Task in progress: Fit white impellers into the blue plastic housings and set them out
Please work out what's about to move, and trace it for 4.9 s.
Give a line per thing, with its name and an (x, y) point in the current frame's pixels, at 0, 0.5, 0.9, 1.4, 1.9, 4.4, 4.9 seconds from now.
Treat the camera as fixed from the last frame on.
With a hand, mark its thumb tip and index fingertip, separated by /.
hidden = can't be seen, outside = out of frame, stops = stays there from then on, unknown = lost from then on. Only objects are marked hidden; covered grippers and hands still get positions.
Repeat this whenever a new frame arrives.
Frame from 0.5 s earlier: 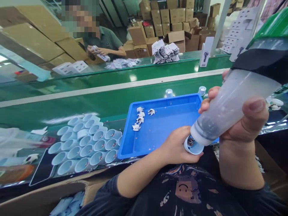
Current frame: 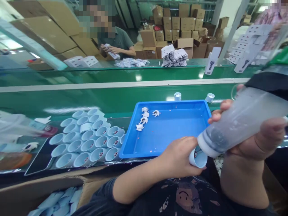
translucent dispenser with green cap: (243, 114) (253, 114) (262, 113) (272, 113) stops
light blue plastic housing: (198, 158) (129, 132) (140, 128) (147, 127) (175, 142) (168, 96) (168, 96)
light blue plastic housing: hidden hidden hidden hidden hidden (97, 108) (94, 98)
white impeller: (144, 121) (144, 121) (156, 127) (173, 135) hidden hidden hidden
left hand: (203, 166)/(205, 149) (110, 131)/(109, 125) (111, 131)/(113, 125) (134, 134)/(123, 126) (165, 148)/(164, 137) (98, 106)/(100, 102) unknown
right hand: outside/(237, 92) (172, 132)/(169, 124) (149, 118)/(149, 115) (173, 136)/(176, 134) (160, 147)/(156, 146) unknown

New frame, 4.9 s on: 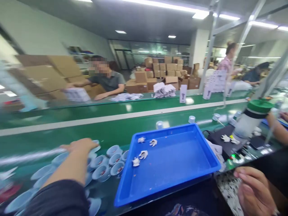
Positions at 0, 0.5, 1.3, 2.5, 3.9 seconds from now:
translucent dispenser with green cap: (250, 120) (220, 117) (235, 132) hidden hidden
light blue plastic housing: (95, 135) (106, 116) (207, 177) (120, 172) (156, 171)
white impeller: (143, 155) (143, 155) (143, 155) (143, 155) (163, 161)

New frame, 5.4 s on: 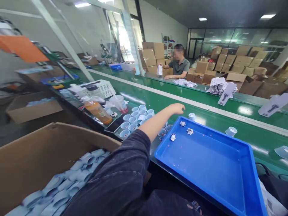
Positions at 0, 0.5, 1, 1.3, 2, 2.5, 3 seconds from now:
light blue plastic housing: hidden (165, 115) (208, 170) (228, 211) (184, 149) (163, 133) (166, 133)
white impeller: (173, 137) (173, 137) (173, 137) (173, 137) (173, 137) (177, 137) (180, 136)
left hand: (181, 115)/(182, 111) (168, 117)/(165, 113) (216, 187)/(220, 166) outside/(234, 207) (193, 158)/(189, 144) (163, 131)/(160, 126) (168, 132)/(162, 126)

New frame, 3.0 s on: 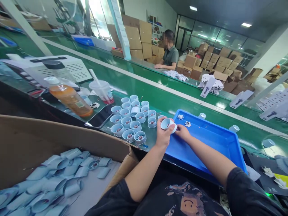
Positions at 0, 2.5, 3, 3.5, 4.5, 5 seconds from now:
translucent dispenser with green cap: hidden hidden hidden hidden outside (278, 162)
light blue plastic housing: (168, 125) (185, 110) stops
light blue plastic housing: hidden (158, 126) (155, 121) (199, 137) (230, 185) (221, 176)
left hand: (174, 124)/(165, 118) (155, 133)/(159, 122) (156, 128)/(155, 122) (202, 142)/(202, 132) (240, 203)/(236, 184) (226, 192)/(227, 166)

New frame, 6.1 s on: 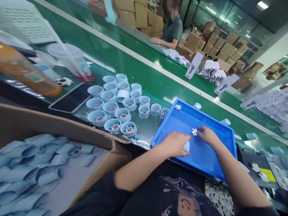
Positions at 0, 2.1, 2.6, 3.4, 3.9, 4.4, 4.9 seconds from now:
translucent dispenser with green cap: hidden hidden hidden outside (284, 170) (281, 173) (278, 176)
light blue plastic housing: (186, 146) (173, 97) (187, 104) stops
light blue plastic housing: (165, 113) (165, 113) (163, 98) (224, 186) (220, 184) (179, 131) (181, 131)
white impeller: (178, 107) (178, 107) (178, 107) (178, 107) (178, 107) (178, 107) (182, 112)
left hand: (189, 155)/(189, 141) (173, 99)/(172, 95) (164, 106)/(163, 98) (234, 202)/(234, 185) (227, 206)/(231, 177) (184, 138)/(180, 128) (185, 140)/(185, 130)

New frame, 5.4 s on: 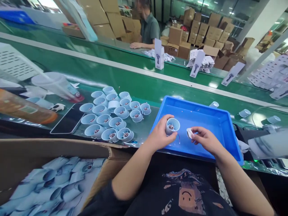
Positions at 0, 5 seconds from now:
light blue plastic housing: (172, 126) (150, 95)
right hand: (190, 135)/(188, 133) (130, 183)/(126, 168)

